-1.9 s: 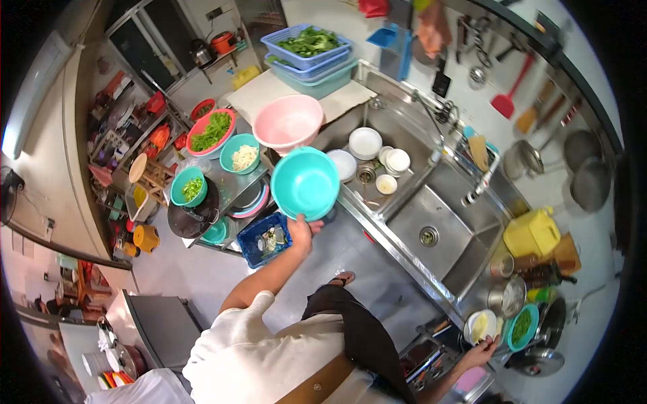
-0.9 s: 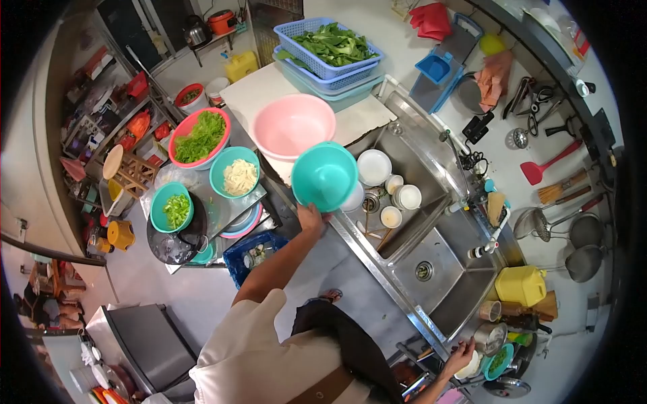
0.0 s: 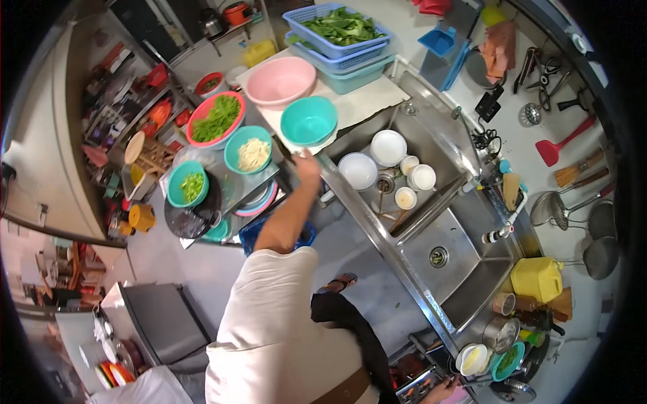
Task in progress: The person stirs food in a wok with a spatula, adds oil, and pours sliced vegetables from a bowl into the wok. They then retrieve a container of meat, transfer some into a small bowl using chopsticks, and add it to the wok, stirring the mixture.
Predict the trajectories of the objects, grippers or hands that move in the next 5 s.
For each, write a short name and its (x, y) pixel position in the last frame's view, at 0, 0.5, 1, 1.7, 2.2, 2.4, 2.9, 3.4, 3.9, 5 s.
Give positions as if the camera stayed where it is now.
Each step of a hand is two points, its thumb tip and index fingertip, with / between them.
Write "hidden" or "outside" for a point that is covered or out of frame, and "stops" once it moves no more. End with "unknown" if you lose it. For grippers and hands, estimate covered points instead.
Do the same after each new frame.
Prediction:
left hand: (306, 148)/(295, 153) (424, 321)/(422, 308) (449, 391)/(450, 386) outside (420, 403)/(420, 399) (416, 403)/(417, 399) (409, 392)/(408, 390) stops
right hand: (453, 372)/(462, 371) outside outside outside outside outside outside outside outside outside

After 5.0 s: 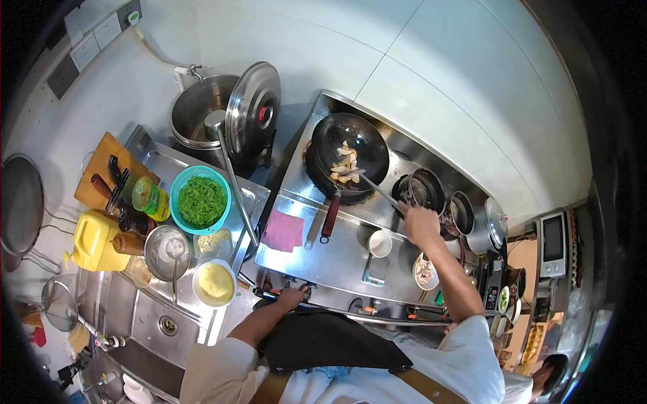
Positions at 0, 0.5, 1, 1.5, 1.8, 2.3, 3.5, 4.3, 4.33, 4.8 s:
long metal spatula: (377, 189) (368, 180) (366, 184) (377, 187) (372, 177) (372, 192) (360, 195) (365, 177) (365, 178) (373, 185)
left hand: (300, 298)/(298, 297) (299, 300)/(297, 299) (297, 298)/(298, 297) (300, 301)/(298, 299) (299, 299)/(299, 297) (300, 299)/(299, 299) (296, 317)/(295, 309) (266, 340)/(262, 334) (263, 339)/(258, 332) unknown
right hand: (410, 219)/(401, 209) (392, 213)/(387, 198) (389, 220)/(386, 207) (396, 225)/(391, 207) (381, 217)/(381, 209) (388, 228)/(384, 213) (365, 228)/(365, 220) (377, 204)/(377, 199) (382, 208)/(380, 200) (387, 216)/(387, 205)

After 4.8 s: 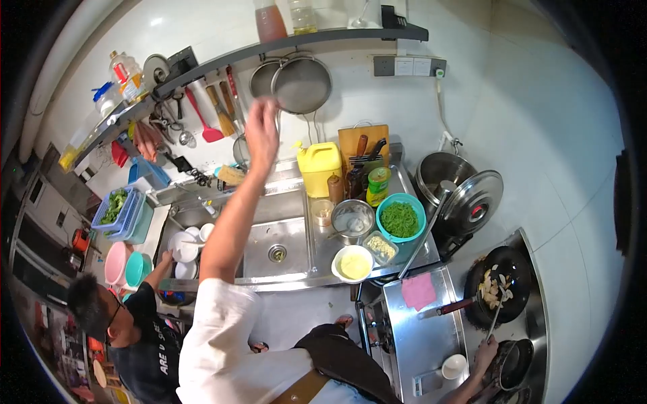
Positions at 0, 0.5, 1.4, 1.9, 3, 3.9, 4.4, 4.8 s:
long metal spatula: (496, 314) (489, 325) (498, 313) (511, 340) (517, 313) (504, 303) (504, 297) (490, 315)
plastic oil squeeze bottle: (269, 20) (267, 20) (463, 164) (478, 264) (412, 173) (248, 21) (253, 24) (253, 26)
left hand: (271, 104)/(275, 104) (274, 28)/(281, 13) (470, 183)/(467, 158) (478, 276)/(487, 266) (431, 194)/(415, 164) (259, 9)/(227, 10) (263, 13)/(230, 7) (230, 76)/(212, 67)
right hand: (484, 341)/(491, 336) (478, 349)/(481, 345) (480, 337)/(487, 330) (484, 365)/(492, 361) (503, 335)/(502, 332) (502, 341)/(504, 330) (489, 331)/(494, 325) (482, 350)/(487, 340)

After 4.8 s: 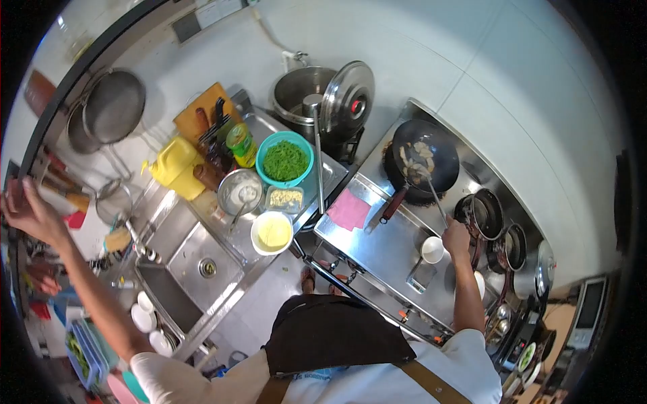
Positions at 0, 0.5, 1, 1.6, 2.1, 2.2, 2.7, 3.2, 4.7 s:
teal plastic bowl for sliced green peppers: hidden outside outside outside (207, 330) (236, 298) (351, 195) (364, 155) (412, 116)
long metal spatula: (436, 197) hidden hidden hidden (432, 204) (432, 204) (458, 214) (439, 176) (458, 202)

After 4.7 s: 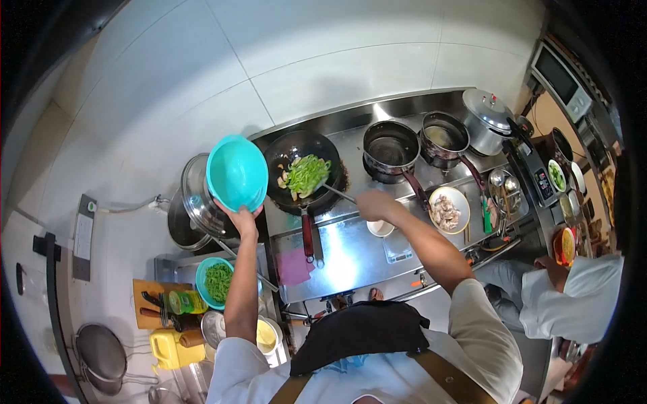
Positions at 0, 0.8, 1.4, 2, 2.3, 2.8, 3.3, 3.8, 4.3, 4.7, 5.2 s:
teal plastic bowl for sliced green peppers: (238, 175) (330, 283) (335, 269) stops
long metal spatula: (337, 191) (335, 175) (300, 183) (346, 202) (341, 213) (334, 214) (330, 213) (317, 206) (315, 194) (317, 188) (322, 206)
black wok with red handle: (302, 169) (302, 169) (302, 169) (295, 168) (305, 181) (300, 180) (300, 184) (299, 173) stops
left hand: (245, 209)/(217, 200) (325, 308)/(321, 300) (301, 245)/(297, 242) (312, 242)/(310, 246) (307, 246)/(304, 248) (310, 247)/(304, 253) (309, 249)/(307, 258) (313, 239)/(311, 244) (314, 236)/(312, 238) (317, 235)/(314, 235) (319, 231)/(317, 232)
right hand: (364, 210)/(361, 206) (352, 183)/(351, 186) (327, 189)/(329, 187) (374, 226)/(371, 223) (364, 233)/(364, 232) (368, 233)/(362, 225) (361, 223)/(360, 216) (355, 224)/(353, 218) (344, 214)/(342, 210) (327, 217)/(326, 213) (341, 221)/(340, 219)

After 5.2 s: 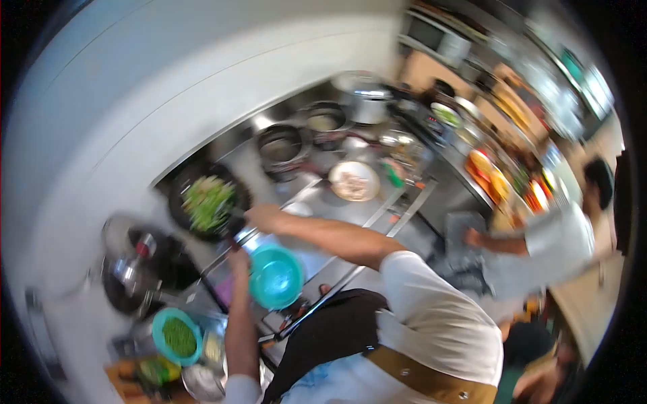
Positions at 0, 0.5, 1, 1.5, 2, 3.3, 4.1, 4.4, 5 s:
long metal spatula: (235, 215) (231, 176) (211, 190) (238, 183) (233, 196) (229, 199) (245, 198) (223, 188) (225, 203)
black wok with red handle: (207, 202) (198, 203) (200, 200) (199, 191) (200, 199) stops
left hand: (243, 248)/(242, 249) (251, 241)/(242, 245) (250, 240)/(246, 242) (258, 233)/(260, 239) (246, 235)/(247, 242) (250, 300)/(247, 304) (279, 303)/(275, 305) (276, 307)/(271, 309) (217, 314)/(204, 317)
right hand: (257, 223)/(256, 223) (242, 167)/(245, 167) (239, 181)/(232, 182) (278, 175)/(267, 176) (270, 185)/(263, 185) (265, 195)/(255, 194) (279, 194)/(267, 193) (257, 199)/(244, 192) (261, 206)/(247, 200)

